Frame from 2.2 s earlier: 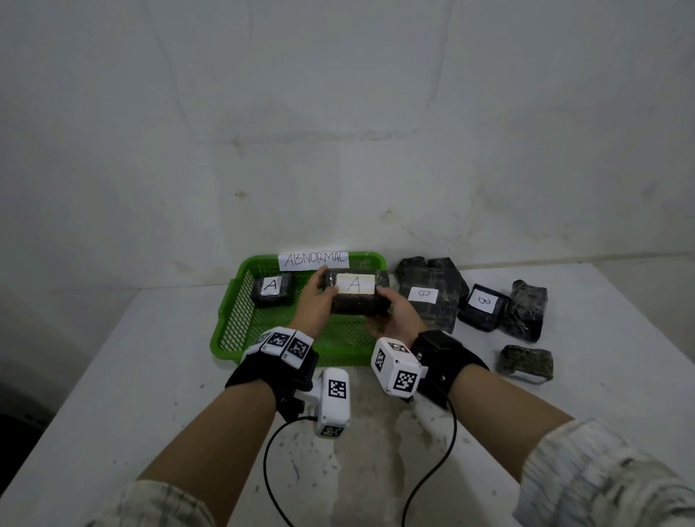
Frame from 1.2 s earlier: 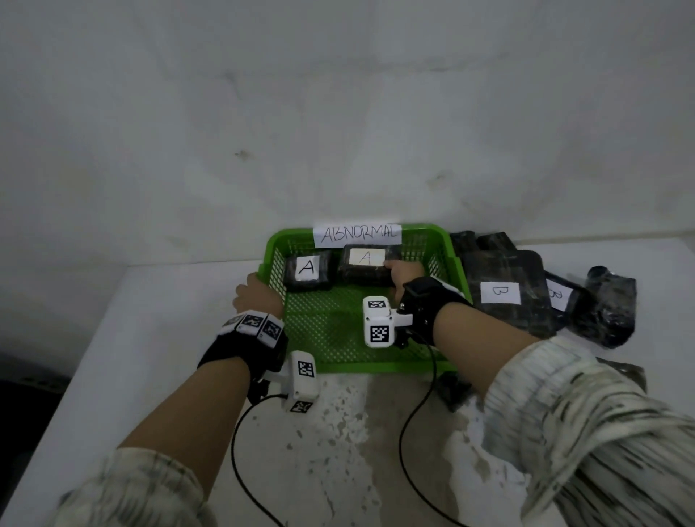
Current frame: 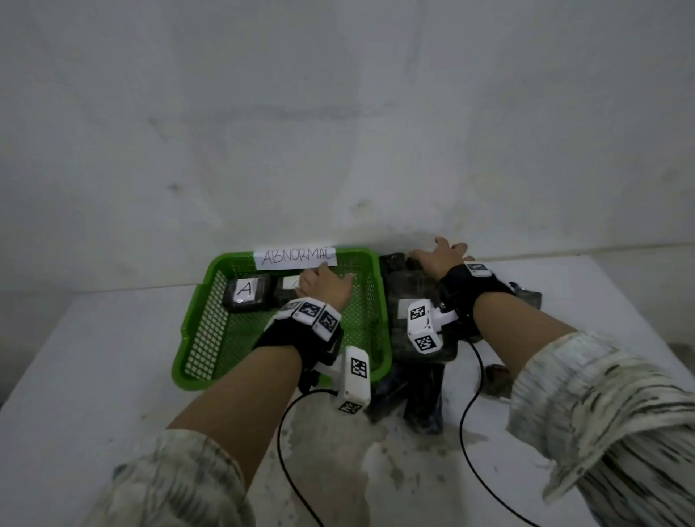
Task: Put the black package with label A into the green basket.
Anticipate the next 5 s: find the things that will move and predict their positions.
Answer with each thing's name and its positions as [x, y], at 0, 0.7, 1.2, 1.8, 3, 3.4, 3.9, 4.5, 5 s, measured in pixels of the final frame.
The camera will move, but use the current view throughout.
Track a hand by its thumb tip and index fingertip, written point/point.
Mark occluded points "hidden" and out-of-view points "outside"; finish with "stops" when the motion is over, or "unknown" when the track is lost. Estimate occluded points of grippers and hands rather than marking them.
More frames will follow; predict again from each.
black package with small blue A label: [421, 264] [419, 264] [430, 230] [389, 235] [322, 307] [322, 308] [326, 297] [337, 297] [325, 299]
left hand: [349, 274]/[322, 264] [383, 283]/[366, 288] [391, 267]/[371, 265] [375, 241]/[378, 248] [309, 271]/[310, 265] [310, 275]/[316, 270] [319, 288]/[317, 273] [328, 310]/[325, 287] [326, 311]/[312, 293]
right hand: [406, 254]/[434, 243] [410, 277]/[412, 275] [417, 250]/[444, 217] [374, 263]/[394, 210] [324, 268]/[321, 265] [324, 281]/[327, 267] [330, 286]/[333, 264] [332, 316]/[338, 273] [311, 352]/[347, 274]

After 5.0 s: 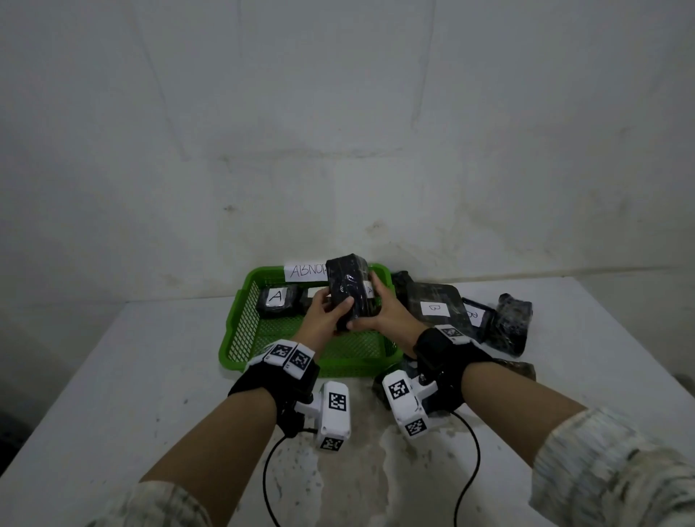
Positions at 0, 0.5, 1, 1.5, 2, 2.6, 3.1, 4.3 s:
black package with small blue A label: [351, 289] [340, 314] [359, 313] [355, 320] [353, 302] [357, 296] [350, 294] [358, 312]
left hand: [351, 299]/[338, 288] [344, 296]/[331, 296] [357, 288]/[351, 292] [346, 284]/[343, 284] [343, 287]/[334, 275] [355, 302]/[345, 280] [350, 307]/[340, 284] [351, 292]/[338, 283]
right hand: [341, 326]/[368, 272] [364, 304]/[353, 300] [362, 279]/[365, 275] [354, 288]/[358, 277] [348, 301]/[349, 277] [355, 309]/[357, 282] [347, 309]/[366, 273] [354, 313]/[360, 293]

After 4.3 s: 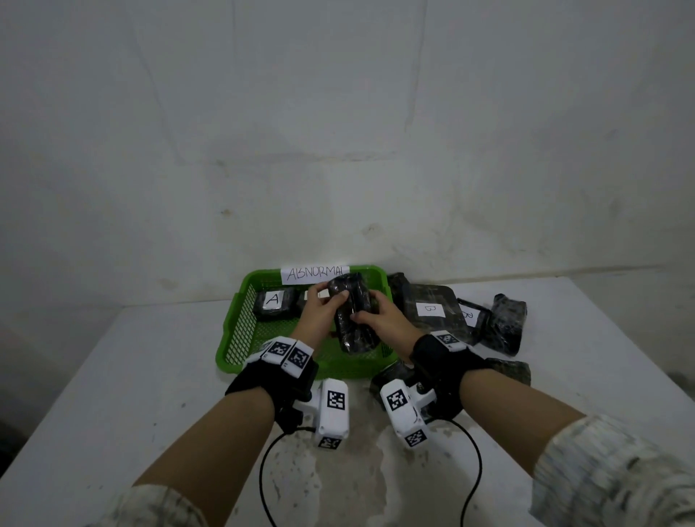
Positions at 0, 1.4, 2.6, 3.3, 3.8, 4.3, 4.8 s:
left hand: [347, 293]/[334, 285] [349, 291]/[357, 294] [346, 295]/[339, 280] [346, 295]/[354, 294] [341, 292]/[345, 293] [347, 293]/[345, 281] [356, 300]/[359, 290]
right hand: [350, 314]/[356, 294] [354, 288]/[352, 295] [348, 307]/[357, 278] [353, 309]/[357, 285] [363, 332]/[355, 282] [359, 333]/[363, 288] [363, 331]/[357, 286]

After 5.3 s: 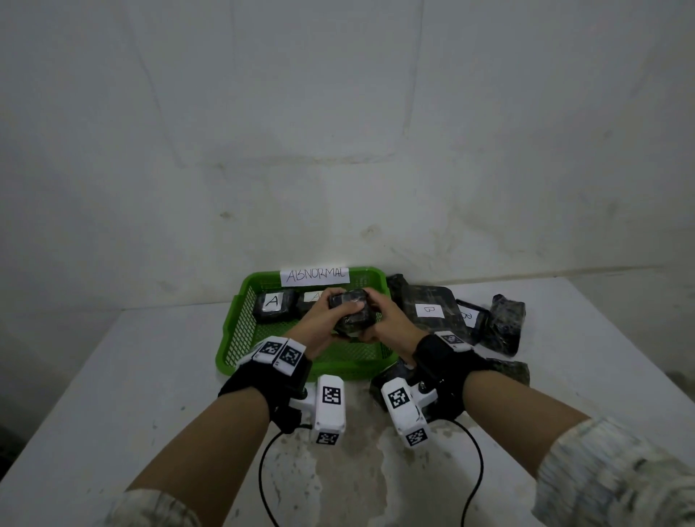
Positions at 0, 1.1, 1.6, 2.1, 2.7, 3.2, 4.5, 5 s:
black package with small blue A label: [352, 312] [315, 328] [279, 320] [274, 327] stops
squarish black package with red A label: [396, 284] [396, 284] [396, 284] [396, 284] [396, 284] [396, 282] [377, 265] [363, 299]
left hand: [363, 304]/[354, 295] [279, 321]/[277, 319] [236, 329]/[226, 329] [233, 337]/[229, 345] [302, 312]/[284, 297] [382, 292]/[370, 289] [367, 253]/[356, 257] [346, 281]/[352, 274]
right hand: [359, 336]/[348, 294] [330, 325]/[330, 331] [293, 318]/[293, 322] [288, 323]/[291, 328] [346, 278]/[346, 276] [399, 277]/[409, 284] [370, 270]/[379, 246] [370, 266]/[369, 270]

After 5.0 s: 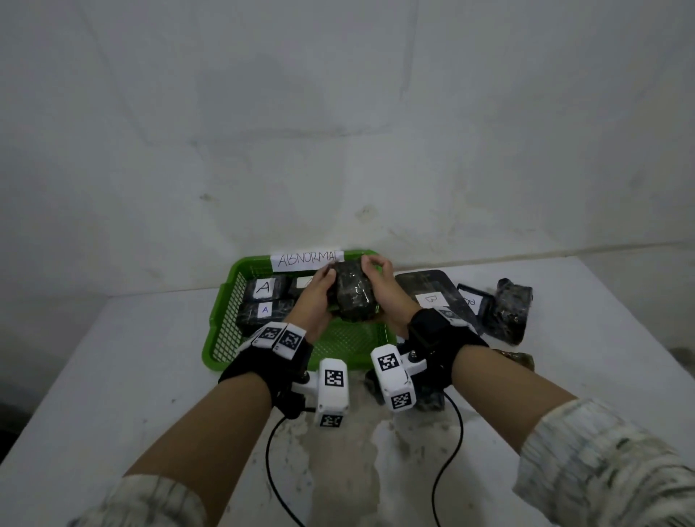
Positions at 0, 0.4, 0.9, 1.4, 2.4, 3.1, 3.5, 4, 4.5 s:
squarish black package with red A label: [354, 290] [333, 306] [345, 307] [340, 310] [341, 308] [329, 322] [339, 314] [343, 307] [338, 311]
left hand: [334, 271]/[343, 262] [327, 289]/[328, 275] [337, 294]/[336, 274] [335, 299]/[340, 284] [310, 297]/[313, 287] [333, 301]/[326, 278] [330, 299]/[325, 279] [332, 306]/[324, 278] [327, 301]/[326, 284]
right hand: [361, 255]/[360, 258] [340, 276]/[333, 281] [341, 293]/[341, 281] [336, 321]/[339, 286] [357, 294]/[363, 264] [332, 299]/[326, 298] [338, 306]/[336, 291] [337, 323]/[347, 282] [336, 339]/[349, 286]

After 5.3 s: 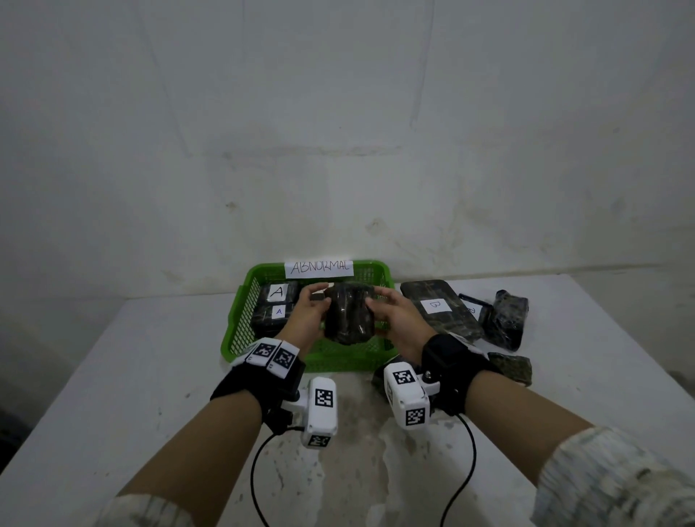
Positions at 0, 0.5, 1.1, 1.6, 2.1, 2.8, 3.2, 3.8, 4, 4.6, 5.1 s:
squarish black package with red A label: [350, 313] [356, 314] [350, 308] [355, 307] [361, 310] [369, 309] [360, 309] [358, 309] [358, 306] [362, 307] [361, 311]
left hand: [328, 300]/[329, 286] [332, 305]/[339, 292] [343, 297]/[339, 288] [356, 309]/[343, 282] [353, 305]/[354, 282] [344, 287]/[351, 279] [350, 292]/[343, 282] [350, 290]/[348, 277] [348, 292]/[348, 270] [357, 299]/[354, 274] [350, 307]/[350, 274]
right hand: [366, 299]/[364, 289] [358, 292]/[356, 284] [348, 312]/[352, 285] [364, 292]/[357, 287] [362, 289]/[374, 290] [369, 291]/[364, 296] [360, 289]/[352, 298] [359, 304]/[352, 302] [360, 305]/[352, 300] [348, 321]/[356, 298] [358, 309]/[354, 302]

